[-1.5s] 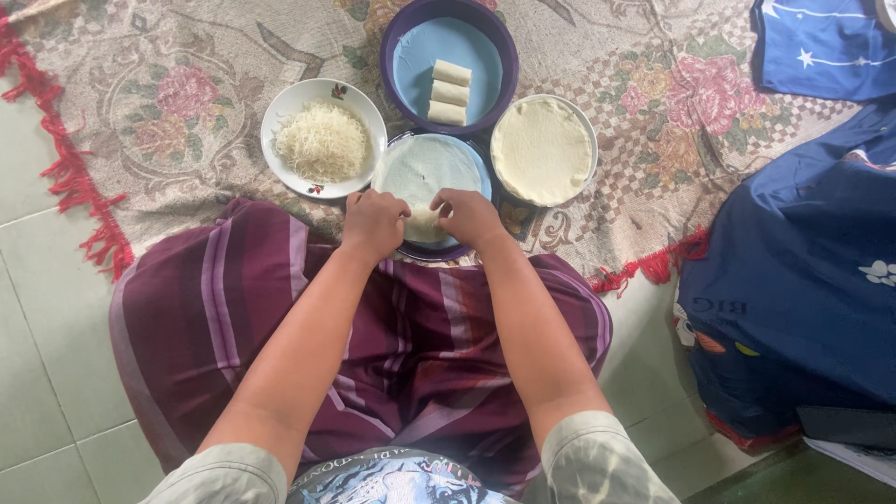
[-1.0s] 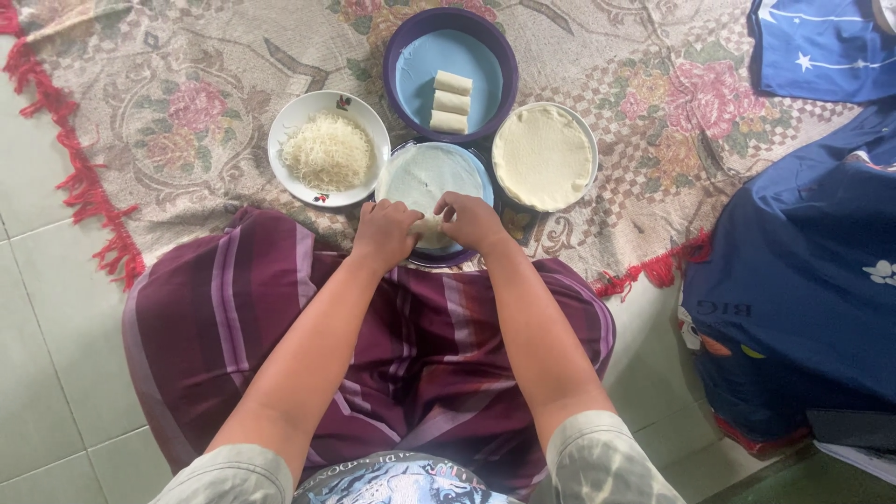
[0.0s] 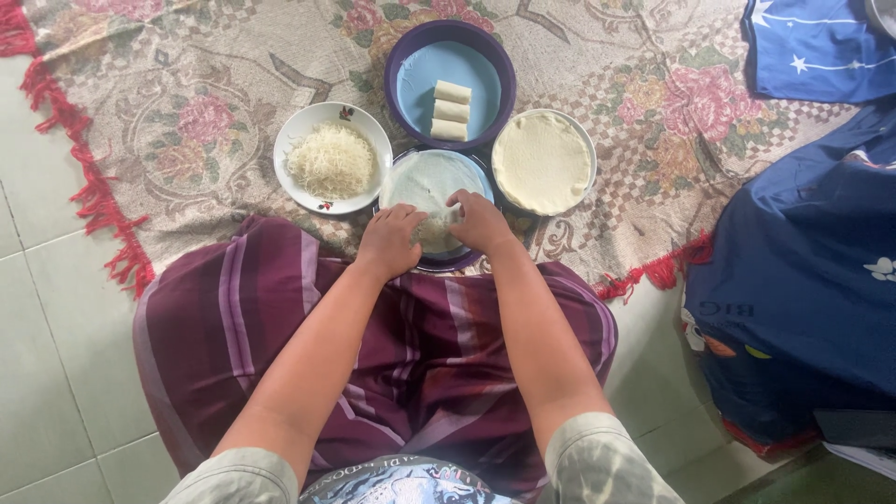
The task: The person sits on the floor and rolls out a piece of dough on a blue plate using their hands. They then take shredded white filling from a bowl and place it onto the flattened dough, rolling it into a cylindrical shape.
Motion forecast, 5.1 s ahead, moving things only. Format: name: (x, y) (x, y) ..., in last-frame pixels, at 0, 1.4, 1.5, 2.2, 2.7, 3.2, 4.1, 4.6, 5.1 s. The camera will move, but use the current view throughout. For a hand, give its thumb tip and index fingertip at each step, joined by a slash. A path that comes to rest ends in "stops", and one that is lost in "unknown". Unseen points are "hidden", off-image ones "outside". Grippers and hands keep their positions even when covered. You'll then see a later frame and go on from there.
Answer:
left hand: (418, 248)/(426, 217) (301, 174)/(304, 155) (303, 174)/(307, 154) (299, 158)/(296, 150) (288, 147)/(292, 143) (290, 145)/(294, 142) (288, 148)/(292, 143) (291, 154)/(295, 135) (294, 151)/(292, 145)
right hand: (456, 227)/(450, 209) (334, 168)/(332, 155) (328, 169)/(326, 151) (309, 155)/(313, 147) (314, 159)/(320, 137) (300, 159)/(308, 149) (311, 155)/(316, 145) (310, 146)/(320, 139) (302, 140)/(310, 137)

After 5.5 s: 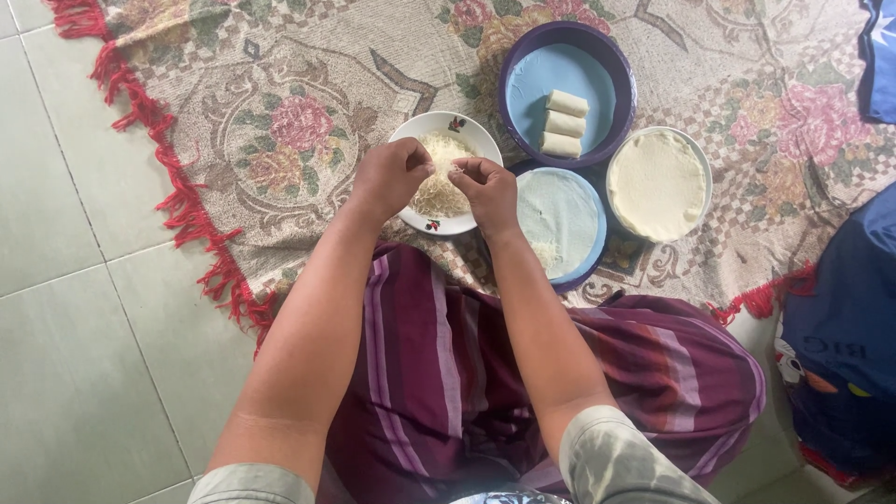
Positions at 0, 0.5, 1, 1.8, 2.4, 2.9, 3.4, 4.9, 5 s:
left hand: (427, 171)/(427, 166) (424, 161)/(427, 153) (424, 172)/(428, 162) (547, 236)/(544, 218) (554, 258)/(555, 240) (535, 269)/(538, 247) (533, 258)/(534, 248) (550, 275)/(548, 247) (548, 278)/(552, 244)
right hand: (451, 173)/(458, 161) (455, 171)/(462, 160) (463, 161)/(470, 149) (552, 235)/(553, 218) (590, 258)/(585, 246) (578, 269)/(566, 245) (576, 270)/(567, 253) (586, 255)/(569, 241) (584, 254)/(569, 239)

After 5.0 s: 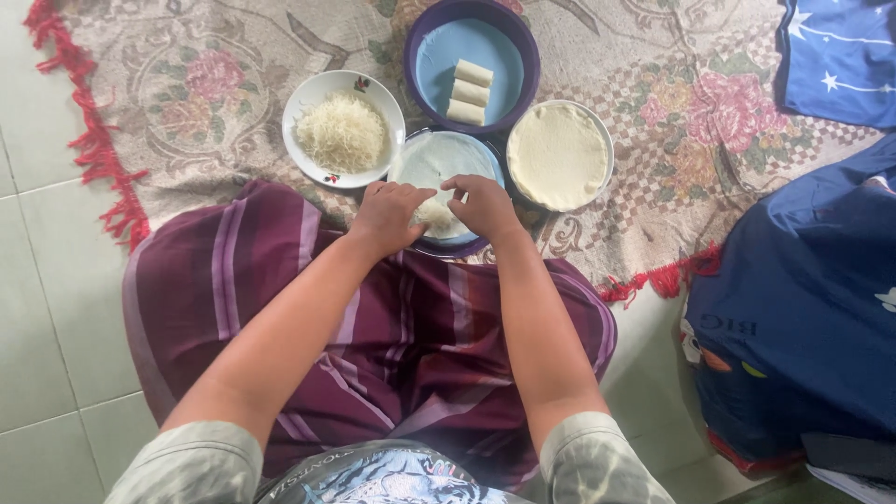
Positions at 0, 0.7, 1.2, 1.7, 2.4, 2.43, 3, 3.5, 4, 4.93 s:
left hand: (426, 228)/(431, 195) (330, 176)/(331, 154) (307, 141)/(306, 118) (320, 139)/(324, 126) (317, 123)/(317, 113) (316, 122)/(316, 113) (315, 132)/(324, 78) (300, 138)/(320, 116) (312, 140)/(321, 121) (315, 121)/(316, 115)
right hand: (455, 202)/(443, 188) (417, 189)/(411, 176) (344, 145)/(340, 116) (326, 127)/(324, 117) (324, 113)/(330, 106) (324, 113)/(330, 106) (316, 115)/(320, 108) (326, 138)/(326, 126) (322, 126)/(327, 117) (325, 115)/(332, 112)

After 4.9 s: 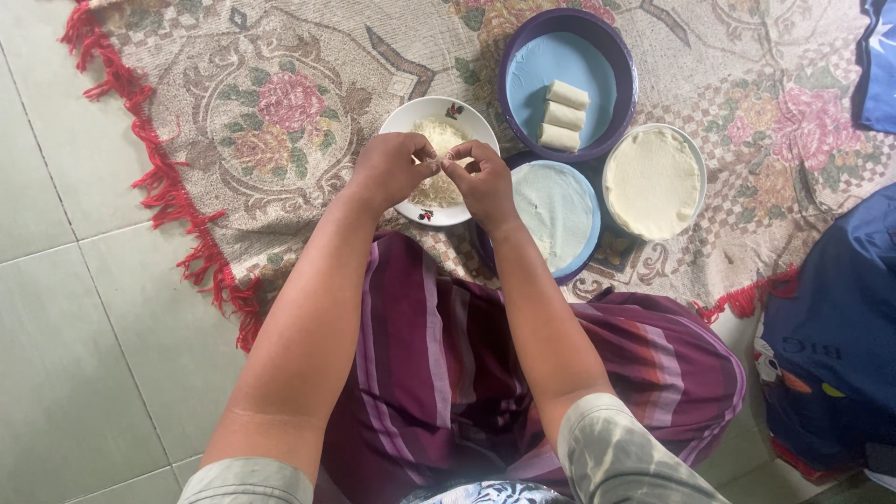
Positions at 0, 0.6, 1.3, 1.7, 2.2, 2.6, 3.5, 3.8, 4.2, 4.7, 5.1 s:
left hand: (433, 167)/(431, 159) (430, 158)/(431, 156) (447, 163)/(447, 164) (530, 206)/(532, 197) (554, 255)/(554, 248) (541, 262)/(541, 240) (533, 260)/(534, 242) stops
right hand: (444, 161)/(450, 156) (449, 162)/(452, 156) (450, 166)/(457, 153) (535, 210)/(544, 195) (573, 265)/(575, 256) (561, 259)/(558, 246) (564, 255)/(552, 244) (567, 251)/(559, 244) (560, 261)/(560, 240) (562, 254)/(557, 251) (564, 252)/(555, 249)

